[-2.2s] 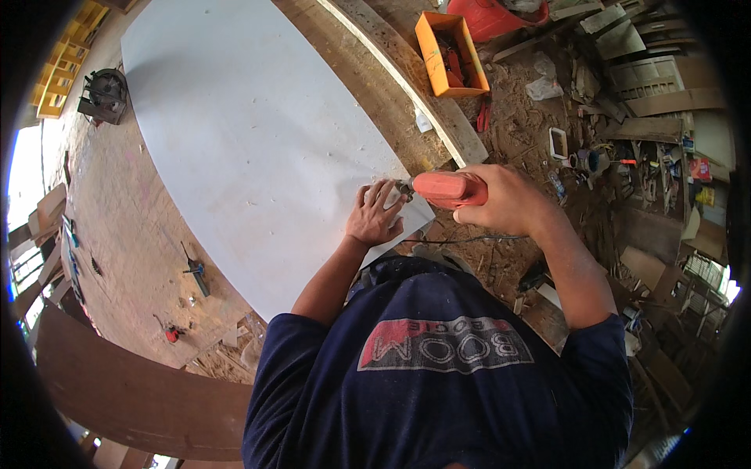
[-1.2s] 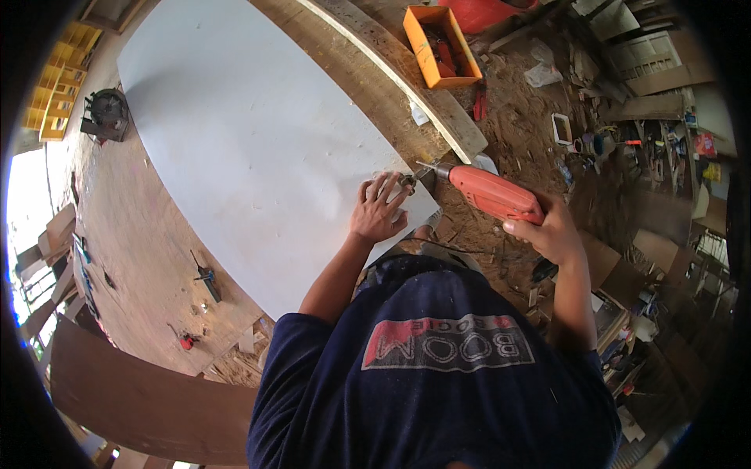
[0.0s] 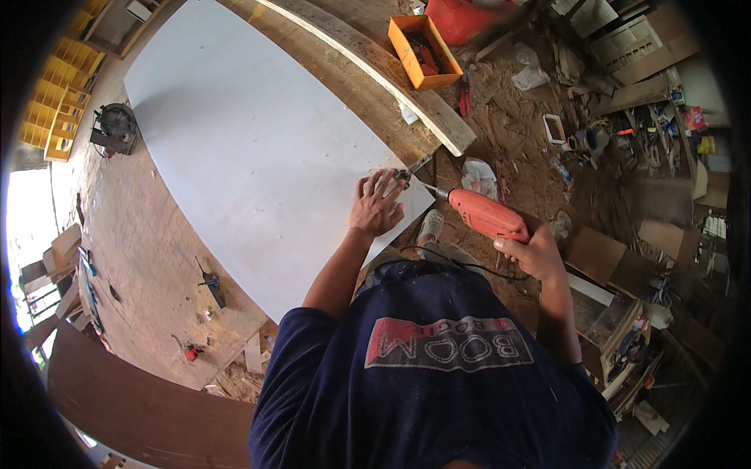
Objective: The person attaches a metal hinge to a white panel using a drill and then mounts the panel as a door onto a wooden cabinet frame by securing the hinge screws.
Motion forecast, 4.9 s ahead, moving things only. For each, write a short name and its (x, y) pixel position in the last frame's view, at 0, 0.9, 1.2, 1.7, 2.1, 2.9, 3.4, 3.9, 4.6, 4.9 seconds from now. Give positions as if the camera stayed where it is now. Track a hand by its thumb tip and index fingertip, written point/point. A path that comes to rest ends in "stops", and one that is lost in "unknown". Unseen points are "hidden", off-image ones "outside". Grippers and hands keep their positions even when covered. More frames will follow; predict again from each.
red electric drill: (483, 215) (474, 226) (475, 224) (476, 225) (478, 243) (483, 240) (466, 219) (458, 215) (449, 202) (449, 200)
small metal screw: hidden hidden hidden hidden (393, 201) (405, 200) (413, 199) (414, 199) (412, 197) hidden
left hand: (397, 206)/(402, 183) (400, 206)/(404, 180) (397, 202)/(401, 178) (384, 187)/(382, 178) (391, 200)/(395, 199) (397, 196)/(406, 203) (409, 201)/(418, 199) (409, 199)/(417, 198) (406, 199)/(414, 201) (384, 190)/(385, 187)
right hand: (499, 244)/(496, 222) (489, 253)/(489, 236) (488, 255)/(486, 230) (490, 258)/(490, 232) (500, 280)/(490, 251) (500, 276)/(496, 239) (478, 249)/(481, 209) (468, 245)/(478, 204) (461, 230)/(468, 190) (461, 225)/(468, 188)

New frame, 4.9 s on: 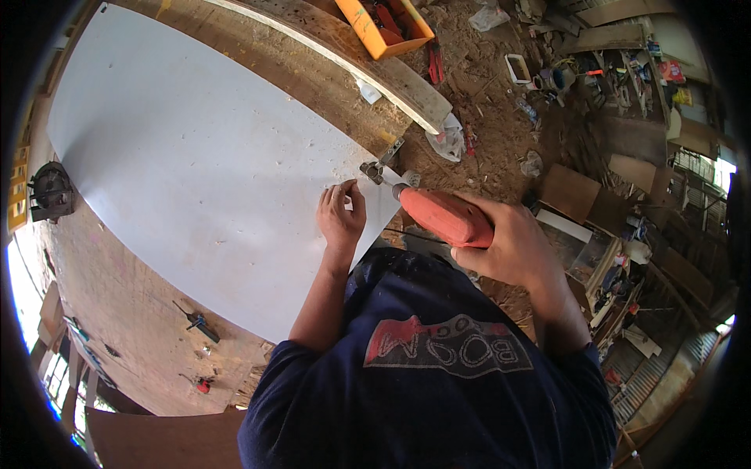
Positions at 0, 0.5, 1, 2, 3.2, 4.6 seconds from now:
red electric drill: (442, 216) (437, 212) (444, 207) (508, 168) (501, 147) (447, 173)
left hand: (353, 187)/(354, 182) (354, 185)/(354, 183) (353, 186)/(353, 183) (449, 216)/(438, 173) (328, 293)/(310, 298) (366, 164)/(364, 159)
right hand: (461, 249)/(461, 196) (456, 246)/(454, 192) (464, 240)/(459, 192) (527, 197)/(514, 177) (525, 167)/(507, 153) (474, 190)/(461, 163)

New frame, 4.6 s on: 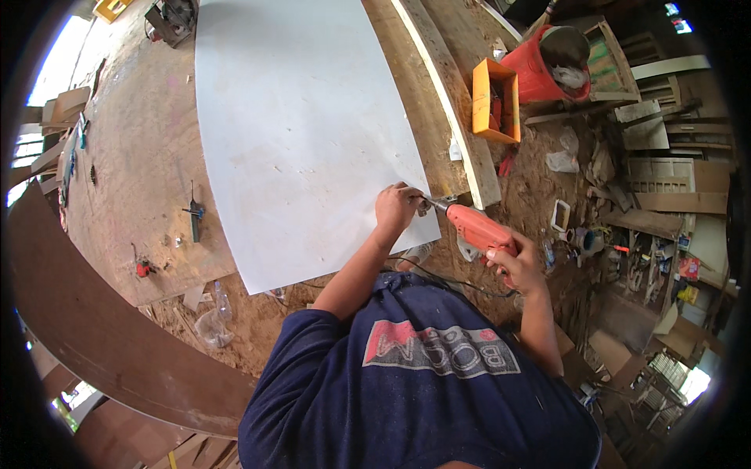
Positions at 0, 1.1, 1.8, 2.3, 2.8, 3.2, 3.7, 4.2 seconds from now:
red electric drill: (479, 231) (475, 210) (489, 241) (399, 195) (270, 242) (255, 236) (255, 243) (245, 245)
left hand: (419, 199)/(419, 195) (423, 199)/(425, 198) (407, 190)/(409, 187) (381, 177)/(375, 169) (278, 215)/(261, 212) (270, 218)/(253, 215) (260, 221)/(249, 215) (263, 213)/(244, 200)
right hand: (492, 251)/(491, 232) (487, 227)/(489, 215) (504, 262)/(496, 253) (430, 203)/(405, 207) (348, 247)/(344, 235) (370, 242)/(370, 221) (369, 250)/(362, 210) (382, 222)/(379, 205)

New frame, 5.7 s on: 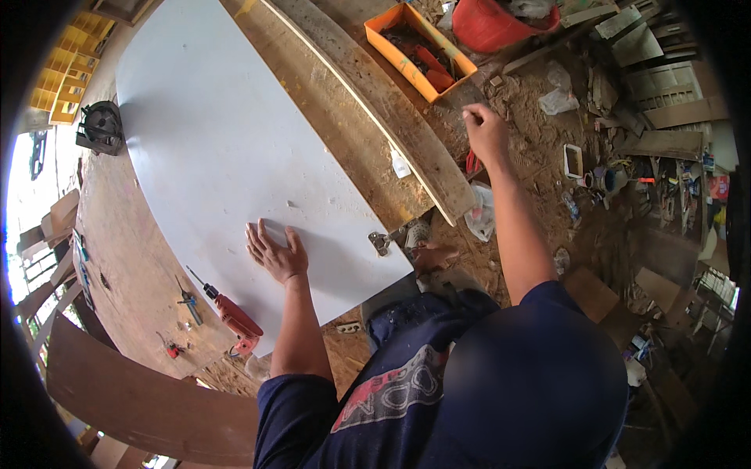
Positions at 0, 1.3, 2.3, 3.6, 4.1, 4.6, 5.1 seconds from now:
thin wood splinter: (464, 110) (441, 125) (430, 149) (375, 152) (376, 186) (328, 150) (352, 154)
right hand: (466, 111)/(466, 104) (447, 127)/(443, 116) (437, 149)/(433, 148) (375, 166)/(376, 163) (378, 188)/(375, 181) (328, 150)/(336, 146) (353, 154)/(359, 156)

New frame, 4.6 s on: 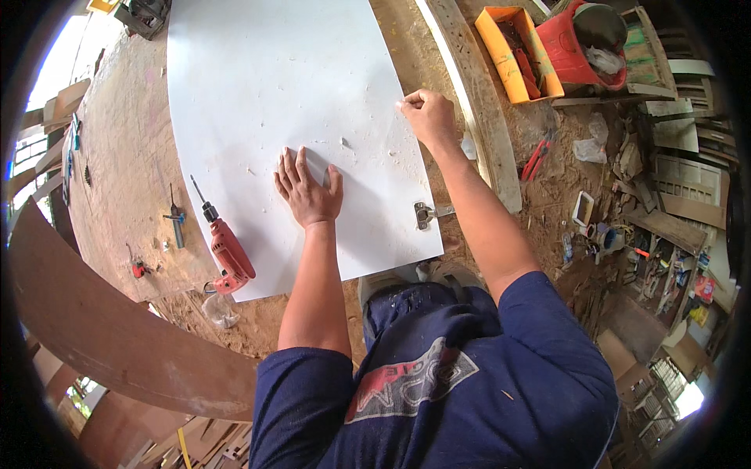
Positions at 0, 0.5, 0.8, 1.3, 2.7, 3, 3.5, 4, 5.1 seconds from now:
small white glue bottle: (468, 147) (468, 147) (468, 147) (468, 147) (468, 147) (468, 147) (468, 147) (466, 146) (443, 213)
thin wood splinter: (399, 104) (423, 118) (431, 163) (422, 203) (423, 202) (421, 201) hidden hidden hidden
right hand: (400, 104)/(407, 104) (424, 118)/(428, 123) (433, 157)/(433, 160) (428, 206)/(423, 202) (424, 203)/(426, 193) (426, 200)/(425, 194) (425, 201)/(423, 194) (462, 159)/(464, 143) (445, 217)/(451, 209)

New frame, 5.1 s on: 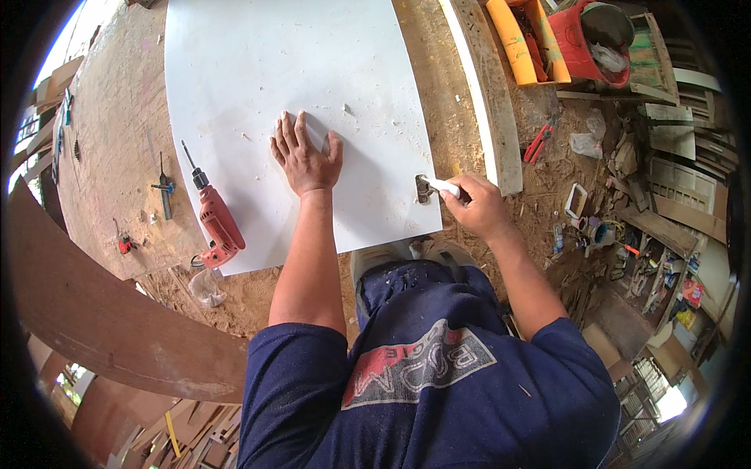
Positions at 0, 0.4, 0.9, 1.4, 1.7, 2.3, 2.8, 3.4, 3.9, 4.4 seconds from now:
red electric drill: (219, 222) (219, 222) (219, 222) (219, 222) (219, 222) (219, 222) (219, 222) (219, 222) (241, 231) (281, 222)
small white glue bottle: (445, 186) (442, 187) (441, 186) (442, 185) (443, 185) (470, 134) (456, 113) stops
left hand: (330, 134)/(302, 112) (329, 133)/(301, 111) (329, 134)/(301, 113) (329, 134)/(302, 112) (329, 134)/(302, 112) (329, 134)/(301, 112) (332, 133)/(302, 112) (241, 178)/(207, 175) (218, 197)/(214, 204) (162, 204)/(162, 205)
right hand: (447, 192)/(452, 183) (444, 194)/(450, 189) (443, 193)/(449, 188) (443, 191)/(450, 186) (444, 191)/(450, 187) (469, 141)/(470, 137) (454, 118)/(465, 109) (368, 205)/(371, 189) (259, 292)/(249, 255) (336, 288)/(307, 238)

